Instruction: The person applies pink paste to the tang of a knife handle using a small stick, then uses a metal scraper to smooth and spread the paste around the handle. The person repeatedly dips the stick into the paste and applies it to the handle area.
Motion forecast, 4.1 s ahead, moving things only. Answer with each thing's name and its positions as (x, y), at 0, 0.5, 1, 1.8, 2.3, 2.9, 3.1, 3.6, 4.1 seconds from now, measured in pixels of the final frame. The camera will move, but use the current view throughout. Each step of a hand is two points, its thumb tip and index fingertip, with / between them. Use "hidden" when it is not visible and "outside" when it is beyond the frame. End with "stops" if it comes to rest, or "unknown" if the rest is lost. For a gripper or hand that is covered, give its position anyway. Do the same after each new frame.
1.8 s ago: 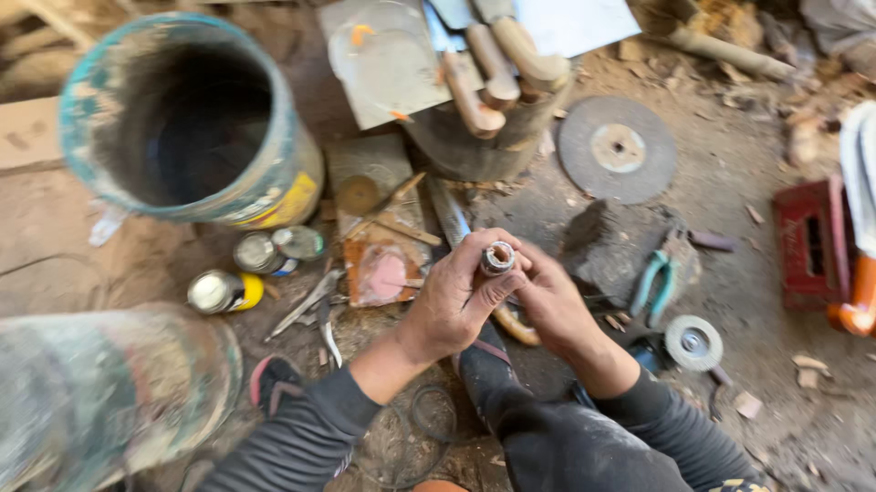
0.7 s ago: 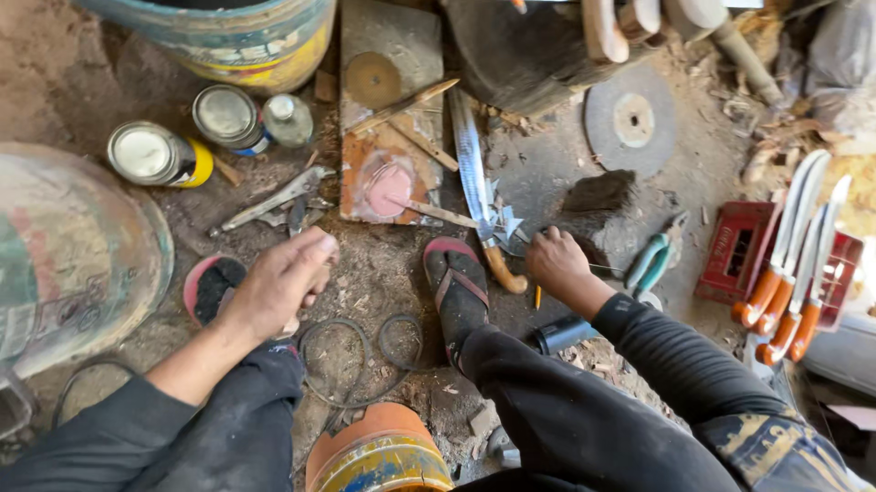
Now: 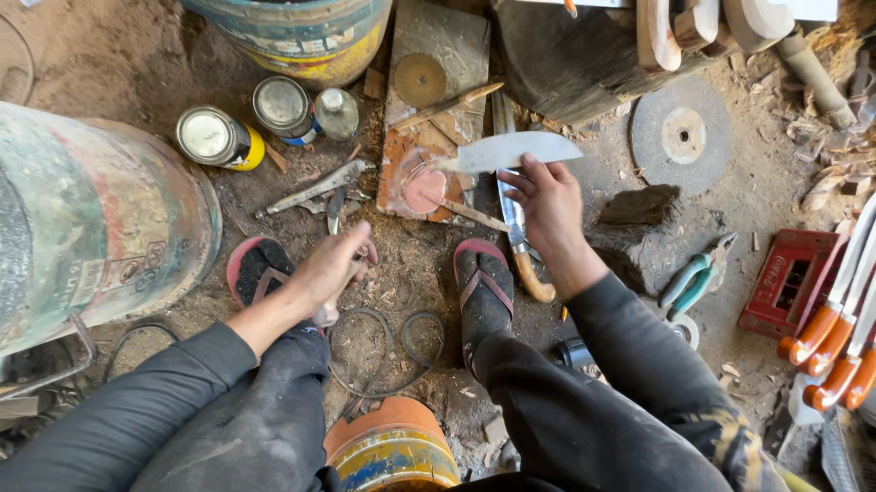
wooden knife handle with metal ferrule: (342, 280) (335, 276) (347, 264) (377, 254) (361, 224) (375, 210) (387, 207) (407, 215) (407, 215)
bare steel knife blade with tang: (517, 150) (478, 100) (452, 99) stops
small flat wooden paste stick: (469, 213) (469, 213) (451, 197) (459, 218) (467, 208) (472, 202) (475, 199) (459, 215) (460, 209)
left hand: (361, 230)/(370, 266) (342, 240)/(358, 276) (364, 253)/(360, 238) (399, 269)/(402, 242) (376, 235)/(372, 212) (386, 224)/(380, 184) (397, 221)/(399, 186) (424, 234)/(428, 194) (427, 237)/(426, 196)
right hand: (530, 158)/(526, 157) (494, 107)/(488, 109) (468, 194)/(479, 184) (472, 232)/(474, 222) (475, 225)/(478, 219) (481, 218)/(475, 216) (487, 218)/(479, 215) (473, 233)/(462, 227) (478, 235)/(476, 216)

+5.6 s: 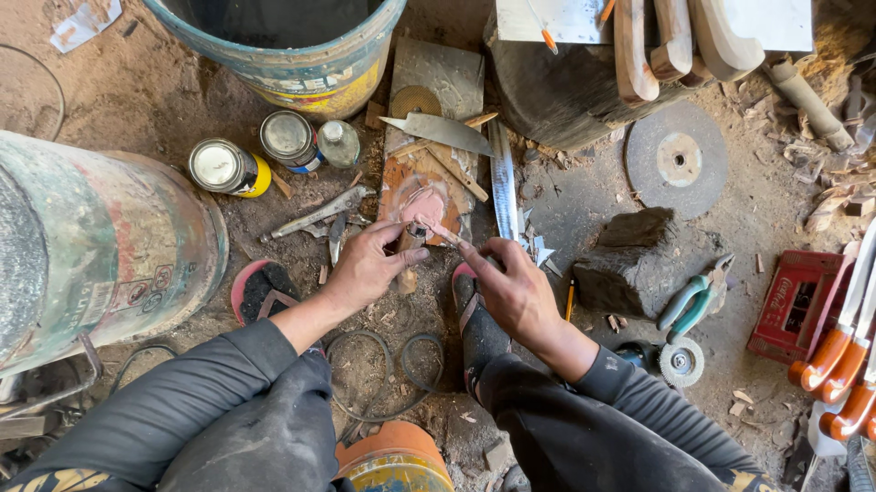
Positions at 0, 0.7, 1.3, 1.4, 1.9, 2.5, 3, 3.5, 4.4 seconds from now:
left hand: (426, 257)/(421, 234) (424, 247)/(427, 203) (420, 247)/(419, 204) (415, 247)/(416, 208) (402, 256)/(426, 224) (406, 264)/(419, 233) (431, 259)/(429, 228) (435, 258)/(430, 224) (429, 264)/(429, 228)
right hand: (485, 270)/(464, 246) (487, 272)/(476, 249) (483, 273)/(472, 250) (481, 276)/(472, 255) (492, 277)/(481, 259) (486, 278)/(475, 260) (477, 257)/(469, 236) (470, 272)/(458, 245) (482, 287)/(475, 261)

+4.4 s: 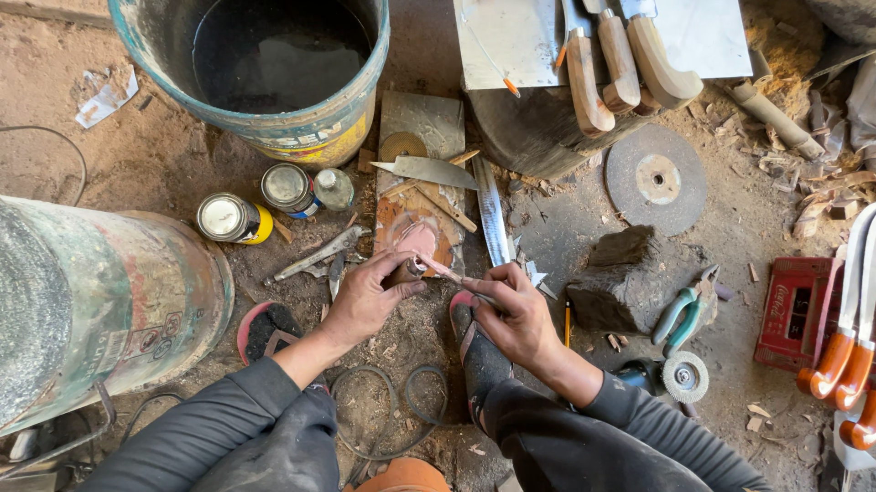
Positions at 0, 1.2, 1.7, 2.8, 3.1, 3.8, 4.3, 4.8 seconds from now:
wooden knife handle with metal ferrule: (404, 272) (364, 269) (363, 269) (391, 258) stops
small flat wooden paste stick: (449, 273) (444, 266) (434, 274) (437, 259) (441, 265) (444, 262) (443, 269) (437, 262)
left hand: (424, 287)/(421, 254) (379, 268)/(370, 266) (378, 274)/(367, 263) (407, 269)/(403, 246) (401, 266)/(400, 241) (402, 266)/(403, 232) (404, 269)/(403, 240) (407, 269)/(402, 240)
right hand: (475, 305)/(466, 281) (449, 275)/(446, 268) (441, 283)/(438, 275) (458, 282)/(452, 264) (468, 283)/(460, 268) (463, 280)/(459, 265) (459, 287)/(456, 270) (458, 291)/(452, 272)

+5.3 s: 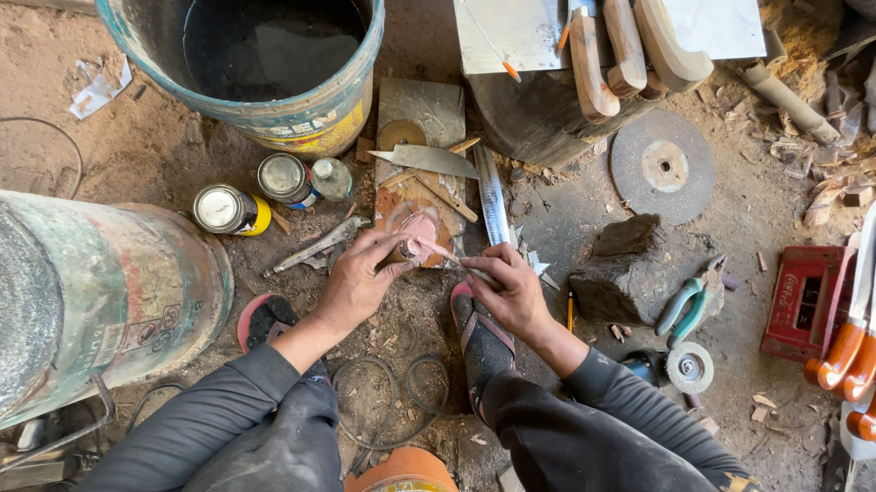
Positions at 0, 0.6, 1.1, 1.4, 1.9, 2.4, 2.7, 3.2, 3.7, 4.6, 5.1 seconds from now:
wooden knife handle with metal ferrule: (397, 253) (388, 258) (380, 250) (378, 253) (387, 253) (396, 257) (397, 259) (397, 264) (360, 254) (359, 267) (362, 268)
bare steel knife blade with tang: (431, 159) (431, 159) (431, 159) (431, 159) (431, 159) (431, 159) (431, 159) (431, 159) (431, 159) (422, 151) (455, 258)
left hand: (407, 268)/(408, 238) (400, 273)/(397, 241) (389, 264)/(406, 245) (387, 262)/(406, 246) (404, 264)/(398, 228) (411, 269)/(409, 241) (410, 273)/(405, 244) (411, 278)/(407, 249) (375, 256)/(369, 252) (373, 268)/(367, 265) (375, 271)/(367, 272)
right hand: (469, 280)/(465, 262) (473, 277)/(468, 262) (479, 274)/(473, 258) (478, 278)/(467, 261) (479, 273)/(475, 256) (462, 279)/(457, 262) (470, 285)/(461, 267) (470, 284)/(463, 268) (461, 259)/(464, 251) (459, 164)/(445, 139) (496, 270)/(491, 274)

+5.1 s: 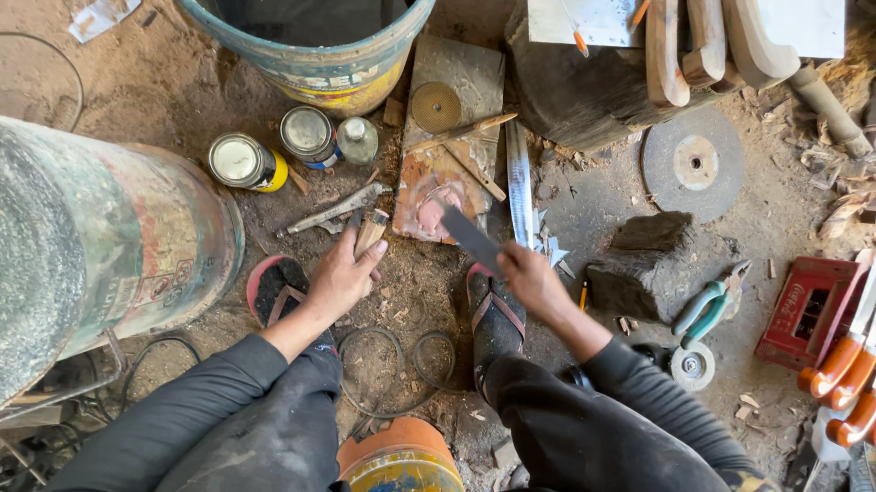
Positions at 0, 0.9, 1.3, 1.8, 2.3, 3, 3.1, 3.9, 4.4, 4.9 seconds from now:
bare steel knife blade with tang: (474, 242) (468, 271) (475, 261) (469, 265) (467, 267) (476, 260) (480, 260) (510, 249) (504, 248) (481, 255)
left hand: (382, 245)/(372, 244) (387, 249)/(376, 245) (388, 249)/(377, 246) (391, 253)/(380, 257) (389, 252)/(379, 255) (389, 254)/(379, 250) (390, 255)/(380, 250) (408, 253)/(402, 236) (398, 248)/(385, 230) (380, 239)/(361, 230)
right hand: (505, 258)/(498, 262) (484, 288)/(481, 274) (485, 283)/(483, 281) (485, 277)/(488, 271) (470, 280)/(471, 266) (478, 272)/(490, 275) (488, 268)/(497, 271) (518, 254)/(527, 259) (504, 261)/(501, 254) (484, 255)/(481, 262)

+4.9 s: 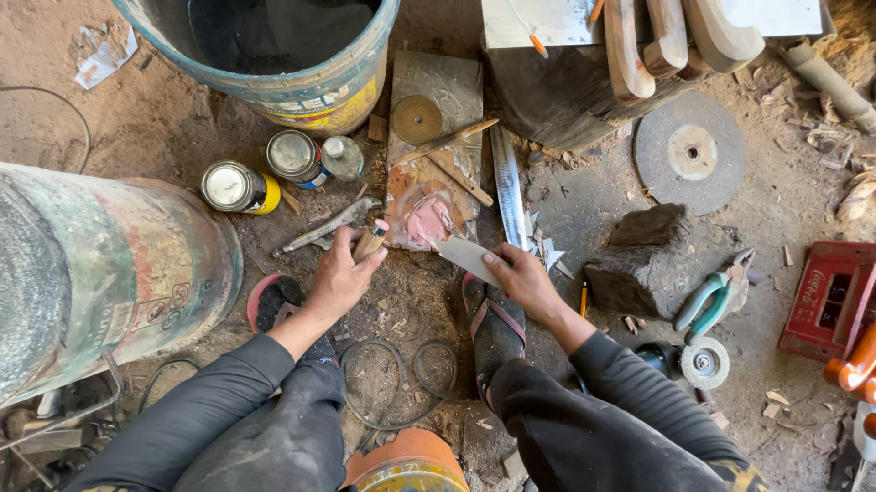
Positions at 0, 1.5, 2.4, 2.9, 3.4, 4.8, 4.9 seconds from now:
wooden knife handle with metal ferrule: (367, 245) (400, 252) (411, 248) (417, 249) (414, 248) (419, 260) (419, 260)
bare steel knife blade with tang: (474, 260) (499, 262) (526, 210) (529, 216) (587, 221) (537, 234) (538, 234)
left hand: (382, 251)/(363, 243) (391, 261)/(399, 241) (428, 272)/(417, 219) (439, 273)/(426, 245) (437, 271)/(421, 245) (444, 286)/(436, 250) (445, 286)/(437, 256)
right hand: (486, 259)/(485, 266) (512, 254)/(494, 247) (522, 224)/(513, 228) (510, 231)/(502, 249) (560, 230)/(541, 241) (506, 249)/(495, 250) (505, 248)/(497, 253)

